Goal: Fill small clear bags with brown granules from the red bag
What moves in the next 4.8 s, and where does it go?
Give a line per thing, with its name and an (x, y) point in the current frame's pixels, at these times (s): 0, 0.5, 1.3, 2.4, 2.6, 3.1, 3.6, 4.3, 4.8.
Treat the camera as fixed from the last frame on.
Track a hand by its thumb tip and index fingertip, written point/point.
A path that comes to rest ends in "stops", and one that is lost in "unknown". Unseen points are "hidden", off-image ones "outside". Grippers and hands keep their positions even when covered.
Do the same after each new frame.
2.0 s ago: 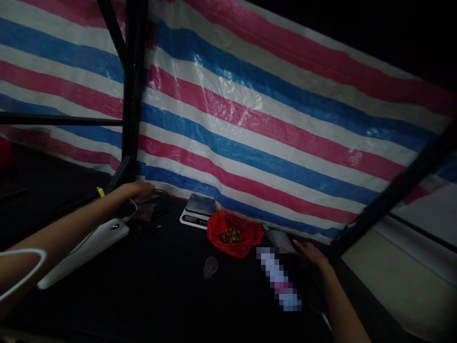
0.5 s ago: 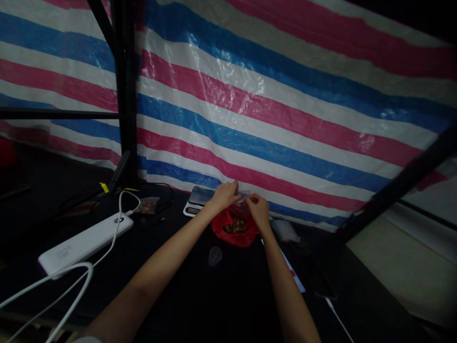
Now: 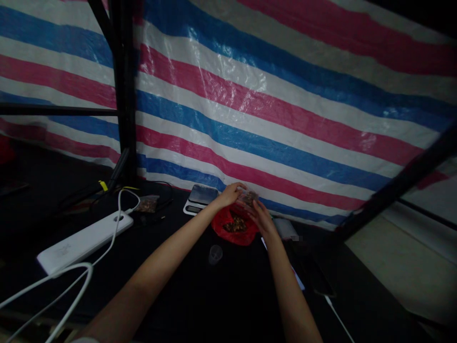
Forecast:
small clear zip bag: (248, 198) (246, 210) (244, 211) (244, 211) (244, 210) (246, 208) (246, 207) stops
left hand: (242, 191)/(247, 190) (247, 206)/(248, 201) (245, 202)/(244, 205) (241, 208)/(241, 208) (238, 213)/(236, 211) (238, 208)/(237, 208) stops
right hand: (253, 201)/(252, 198) (252, 211)/(254, 205) (257, 205)/(253, 203) (249, 215)/(249, 211) (249, 213)/(249, 210) (251, 212)/(250, 209) (249, 217)/(249, 217) stops

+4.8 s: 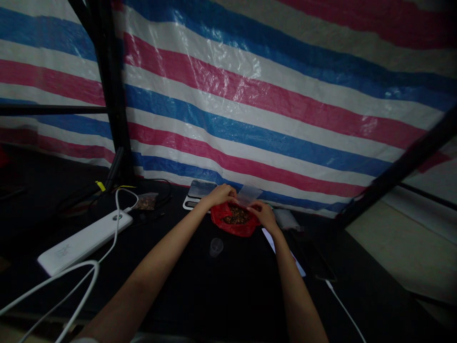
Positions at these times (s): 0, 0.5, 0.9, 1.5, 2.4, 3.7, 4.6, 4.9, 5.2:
small clear zip bag: (246, 196) (250, 195) (249, 196) (249, 199) (225, 209) (221, 220) stops
left hand: (236, 200)/(235, 200) (240, 198)/(239, 198) (241, 203)/(238, 204) (242, 207)/(239, 206) (220, 217)/(219, 220) (229, 220)/(229, 221) (228, 221)/(226, 227) stops
right hand: (248, 208)/(248, 207) (253, 205)/(253, 206) (247, 206)/(247, 207) (244, 208)/(243, 206) (234, 206)/(234, 204) (222, 210)/(221, 204) stops

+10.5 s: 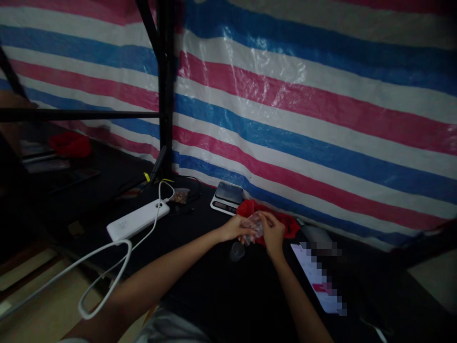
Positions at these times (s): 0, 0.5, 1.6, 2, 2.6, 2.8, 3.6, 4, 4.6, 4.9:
small clear zip bag: (252, 228) (254, 225) (313, 223) (321, 231) (323, 236) stops
small clear zip bag: (181, 195) (181, 195) (181, 195) (181, 195) hidden hidden (253, 223) (242, 220) (252, 224) (245, 219)
left hand: (257, 232)/(257, 233) (255, 232)/(259, 229) (242, 203)/(247, 208) (236, 197)/(240, 202) (184, 200)/(187, 193) (182, 199)/(185, 195) (255, 221)/(265, 219) (249, 216)/(244, 212) (257, 228)/(252, 227) (254, 220)/(250, 222)
right hand: (260, 214)/(257, 213) (264, 212)/(262, 216) (320, 214)/(317, 218) (332, 219)/(336, 228) unknown

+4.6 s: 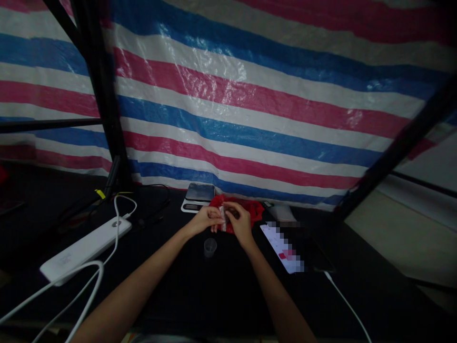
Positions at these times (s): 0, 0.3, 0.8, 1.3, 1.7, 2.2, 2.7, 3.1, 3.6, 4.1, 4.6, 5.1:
small clear zip bag: (223, 218) (216, 214) (222, 214) (222, 210) (238, 192) (238, 196) (235, 201) (235, 205) (234, 201) stops
left hand: (225, 220)/(222, 220) (223, 214)/(219, 217) (223, 214)/(224, 218) (219, 203)/(217, 207) (233, 183)/(231, 187) (224, 189)/(225, 184) (221, 204)/(223, 205) (217, 199)/(221, 200) (229, 197)/(222, 195) (234, 198)/(232, 194) (232, 190)/(232, 190) (233, 196)/(232, 190)
right hand: (228, 211)/(224, 204) (221, 213)/(219, 209) (225, 210)/(223, 210) (228, 206)/(229, 208) (251, 195)/(244, 191) (248, 194)/(245, 193) (244, 197)/(243, 193) (240, 198)/(239, 194) (239, 199)/(237, 192) (241, 195)/(238, 190) stops

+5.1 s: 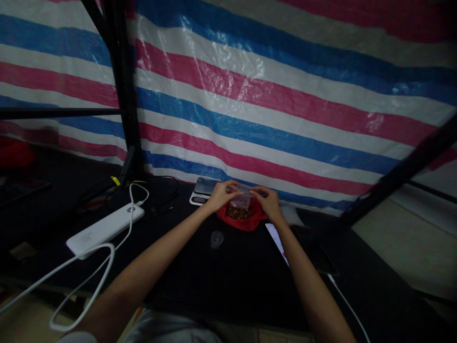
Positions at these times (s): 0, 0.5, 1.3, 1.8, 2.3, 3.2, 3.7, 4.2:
small clear zip bag: (241, 198) (233, 206) (232, 211) (230, 218) (228, 223) (227, 230) stops
left hand: (242, 192)/(241, 187) (230, 206)/(229, 204) (227, 215)/(224, 216) (224, 220)/(223, 219) (219, 218)/(221, 218) (224, 220)/(224, 220) stops
right hand: (251, 191)/(249, 190) (239, 207)/(237, 207) (236, 214)/(234, 213) (238, 218)/(236, 218) (238, 221)/(234, 221) (233, 221)/(231, 221) stops

